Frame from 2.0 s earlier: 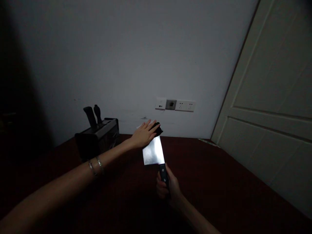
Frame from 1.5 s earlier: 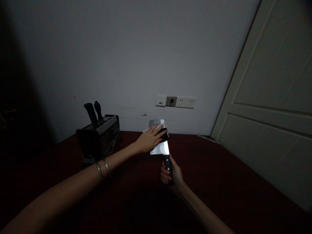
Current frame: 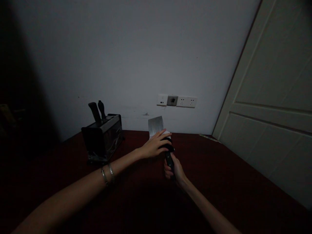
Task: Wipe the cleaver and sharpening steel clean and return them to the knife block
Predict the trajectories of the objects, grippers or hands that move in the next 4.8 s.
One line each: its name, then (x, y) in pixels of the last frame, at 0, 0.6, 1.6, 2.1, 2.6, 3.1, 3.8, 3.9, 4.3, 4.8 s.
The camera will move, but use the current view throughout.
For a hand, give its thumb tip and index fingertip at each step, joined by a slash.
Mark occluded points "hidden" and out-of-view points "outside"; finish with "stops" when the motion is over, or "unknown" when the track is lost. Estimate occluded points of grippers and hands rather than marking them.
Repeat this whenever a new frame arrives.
black and white cloth: (166, 142) (166, 142) (140, 153) (140, 154) (143, 144) (158, 145) (160, 145) (159, 145) (160, 144) (156, 140)
left hand: (168, 150)/(172, 146) (167, 147)/(171, 145) (142, 146)/(142, 145) (141, 146)/(142, 146) (145, 139)/(146, 134) (160, 152)/(167, 147) (163, 151)/(169, 146) (161, 152)/(168, 146) (163, 151)/(169, 145) (155, 141)/(160, 137)
right hand: (171, 151)/(167, 164) (171, 150)/(166, 163) (166, 153)/(162, 161) (163, 153)/(164, 160) (160, 156)/(161, 163) (160, 157)/(160, 164) (163, 157)/(162, 162) (162, 157)/(162, 162) (163, 158)/(161, 159) (164, 154)/(164, 161)

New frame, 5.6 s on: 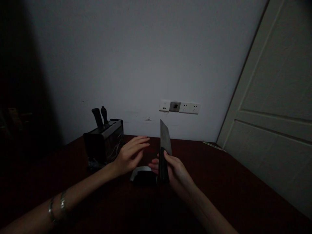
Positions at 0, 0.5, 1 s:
steel cleaver with black handle: (165, 146) (156, 156) (141, 120)
left hand: (142, 151)/(151, 146) (153, 160)/(160, 145) (144, 121)/(147, 114)
right hand: (163, 149)/(158, 156) (156, 142)/(153, 145) (155, 143)/(134, 160)

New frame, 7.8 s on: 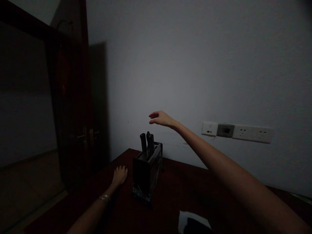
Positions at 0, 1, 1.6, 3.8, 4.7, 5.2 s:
sharpening steel with black handle: (148, 138) (149, 142) (150, 140) (224, 139) (212, 192) (192, 183)
left hand: (126, 169)/(125, 168) (126, 170)/(125, 168) (126, 169)/(125, 168) (97, 143)/(105, 139) (213, 192)/(232, 213) (198, 192)/(201, 209)
right hand: (150, 123)/(149, 118) (147, 140)/(149, 137) (148, 134)/(150, 133) (249, 129)/(240, 121) outside outside

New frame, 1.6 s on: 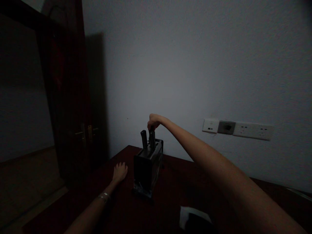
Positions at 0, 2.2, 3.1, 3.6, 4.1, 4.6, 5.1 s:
sharpening steel with black handle: (151, 137) (231, 136) (215, 189) (194, 180) (202, 201) (210, 208) (213, 208)
black and white cloth: (195, 221) (195, 221) (195, 221) (195, 221) (195, 217) (211, 218) (209, 224)
left hand: (126, 166)/(125, 164) (97, 140)/(105, 136) (217, 189)/(237, 210) (202, 189)/(204, 205) (212, 224)/outside (219, 233)/outside outside
right hand: (150, 131)/(151, 129) (262, 125)/(252, 117) outside outside outside (231, 215)/(225, 218) outside/(210, 222)

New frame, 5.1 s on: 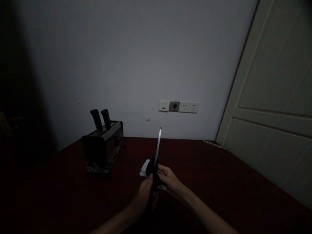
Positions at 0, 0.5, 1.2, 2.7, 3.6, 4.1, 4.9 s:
sharpening steel with black handle: (156, 162) (152, 159) (155, 166) (159, 167) (161, 172) (154, 161) (150, 157)
black and white cloth: (153, 174) (152, 168) (158, 135) (162, 168) (173, 128) (171, 166) (171, 190)
left hand: (153, 174)/(156, 187) (150, 170)/(152, 187) (153, 173)/(156, 185) (156, 180)/(159, 196) (159, 182)/(159, 195) (153, 170)/(156, 173) (151, 162)/(155, 166)
right hand: (154, 174)/(149, 169) (149, 159)/(146, 160) (157, 128)/(157, 132) (157, 159)/(155, 158) (173, 121)/(172, 123) (169, 159)/(166, 157) (168, 163)/(165, 174)

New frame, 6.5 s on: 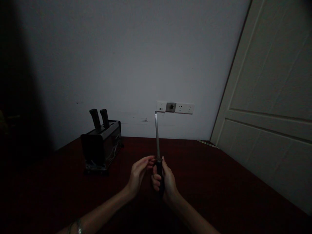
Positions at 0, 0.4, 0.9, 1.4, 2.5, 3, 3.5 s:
sharpening steel with black handle: (158, 153) (160, 155) (163, 157) (159, 159) (161, 162) (157, 164) (159, 159)
black and white cloth: (155, 175) (155, 175) (157, 172) (154, 158) (160, 155) (154, 136) (149, 139)
left hand: (149, 161)/(153, 158) (147, 159)/(150, 158) (158, 172)/(155, 172) (150, 148)/(155, 154) (164, 151)/(161, 153) (156, 132)/(154, 134) (147, 135)/(148, 135)
right hand: (163, 156)/(155, 170) (166, 157)/(157, 165) (165, 157)/(159, 169) (163, 158)/(158, 172) (165, 162)/(158, 174) (160, 163)/(156, 181) (165, 164)/(158, 179)

